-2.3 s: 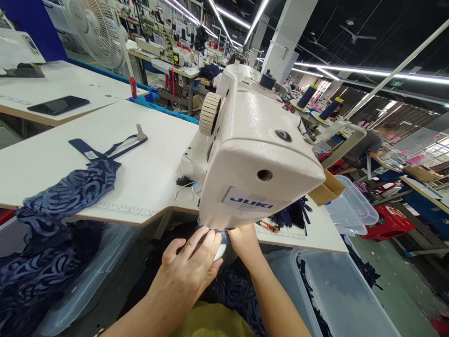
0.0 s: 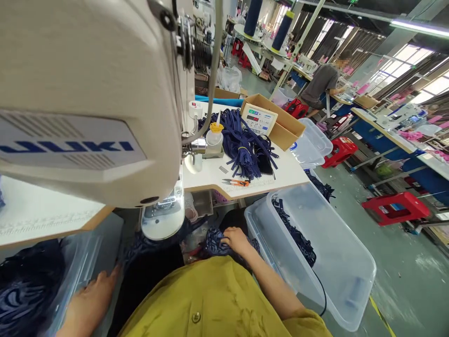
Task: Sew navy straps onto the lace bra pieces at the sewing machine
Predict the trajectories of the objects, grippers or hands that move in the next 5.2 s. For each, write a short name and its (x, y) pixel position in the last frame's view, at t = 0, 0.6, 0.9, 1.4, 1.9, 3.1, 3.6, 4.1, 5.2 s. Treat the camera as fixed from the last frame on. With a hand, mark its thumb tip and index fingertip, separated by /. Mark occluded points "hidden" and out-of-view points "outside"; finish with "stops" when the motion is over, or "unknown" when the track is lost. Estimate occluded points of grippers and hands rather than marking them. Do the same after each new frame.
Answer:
navy lace bra piece: (214, 242) (224, 243) (195, 251) (192, 255) (194, 264) (192, 253) (189, 255) (187, 251) (183, 255)
right hand: (219, 235)/(227, 237) (246, 242)/(253, 254) (209, 247)/(204, 237) (191, 260)/(191, 260) (192, 285)/(179, 285) (183, 214)/(187, 211) (179, 205)/(175, 214) (180, 200)/(180, 214) (181, 200)/(175, 200)

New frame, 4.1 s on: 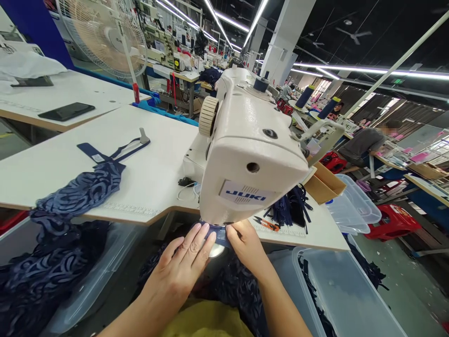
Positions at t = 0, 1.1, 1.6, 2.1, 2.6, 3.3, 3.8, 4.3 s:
navy lace bra piece: (228, 276) (223, 278) (237, 272) (213, 272) (224, 273) (224, 272) (227, 273) (230, 273)
left hand: (207, 255)/(217, 236) (208, 254)/(214, 234) (210, 258)/(213, 242) (171, 252)/(184, 238) (196, 258)/(222, 242) (190, 256)/(216, 238) unknown
right hand: (230, 225)/(227, 237) (230, 225)/(224, 223) (249, 251)/(250, 253) (221, 232)/(223, 243) (232, 225)/(231, 223) (229, 223)/(227, 224) (282, 204)/(278, 203) (296, 199)/(296, 204)

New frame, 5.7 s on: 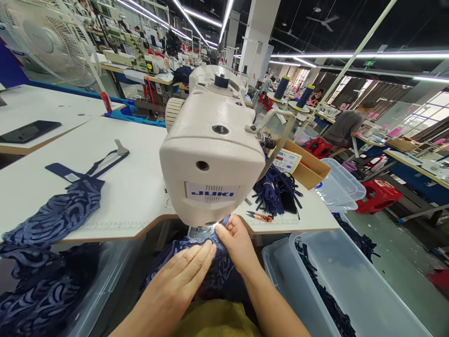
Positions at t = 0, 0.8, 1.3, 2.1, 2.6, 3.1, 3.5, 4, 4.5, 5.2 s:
navy lace bra piece: (214, 262) (220, 264) (221, 268) (222, 268) (220, 269) (220, 269) (222, 268) (223, 268) (221, 269) (199, 271)
left hand: (195, 272)/(216, 254) (205, 265)/(219, 246) (208, 255)/(215, 237) (214, 257)/(216, 237) (213, 253)/(210, 236) (209, 255)/(214, 239) (213, 251)/(215, 235) (213, 249)/(214, 234) (212, 251)/(210, 235) (170, 272)/(153, 301)

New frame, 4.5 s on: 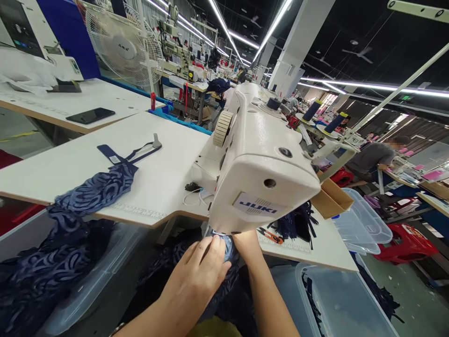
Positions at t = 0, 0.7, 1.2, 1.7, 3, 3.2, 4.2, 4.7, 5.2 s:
navy lace bra piece: (233, 281) (209, 277) (159, 279) (194, 299) (211, 294) (214, 295) (227, 293) (218, 299) (217, 302)
navy strap: hidden hidden hidden (294, 248) (217, 278) (220, 281) (233, 261) (243, 284) (240, 293)
left hand: (226, 260)/(226, 243) (183, 270)/(161, 295) (116, 253)/(114, 252) (174, 272)/(191, 268) (206, 283)/(216, 282) (211, 287)/(213, 297) (216, 277)/(212, 276) (214, 285)/(220, 282) (210, 285)/(212, 291)
right hand: (227, 214)/(222, 201) (241, 224)/(228, 225) unknown

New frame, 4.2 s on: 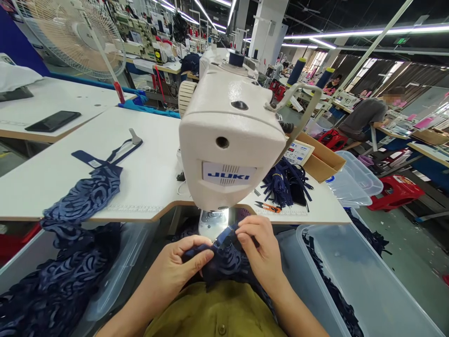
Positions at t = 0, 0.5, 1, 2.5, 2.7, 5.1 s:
navy lace bra piece: (226, 262) (217, 269) (217, 271) (231, 254) (231, 255) (261, 268)
navy strap: (228, 235) (240, 252) (238, 260) (223, 219) (222, 219) hidden
left hand: (214, 252)/(212, 251) (213, 258)/(218, 254) (209, 259)/(211, 263) (207, 248)/(222, 234) (218, 241)/(223, 225) (200, 264)/(207, 270)
right hand: (240, 236)/(234, 236) (223, 253)/(227, 253) (223, 256)/(225, 263) (229, 210)/(227, 210) (227, 205)/(224, 206) (279, 250)/(281, 257)

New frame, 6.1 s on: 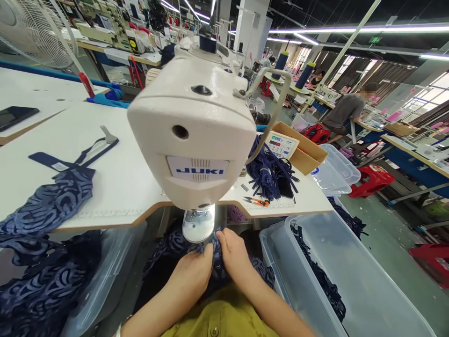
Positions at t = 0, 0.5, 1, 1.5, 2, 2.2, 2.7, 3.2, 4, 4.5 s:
navy lace bra piece: (216, 257) (198, 282) (211, 251) (215, 252) (214, 250) (215, 249) (215, 250) (216, 250) (212, 247) (212, 244)
left hand: (203, 260)/(211, 257) (201, 274)/(197, 269) (184, 240)/(207, 226) (184, 236)/(204, 222) (185, 234)/(204, 219) (186, 235)/(203, 219) (184, 235)/(200, 219) (190, 233)/(204, 217) (196, 246)/(208, 224) (191, 241)/(207, 223)
right hand: (219, 232)/(216, 247) (200, 268)/(195, 267) (210, 215)/(213, 216) (216, 207)/(214, 208) (214, 203)/(210, 205) (213, 203)/(209, 205) (211, 204)/(207, 210) (213, 202)/(209, 205) (216, 207)/(216, 206) (216, 206)/(214, 207)

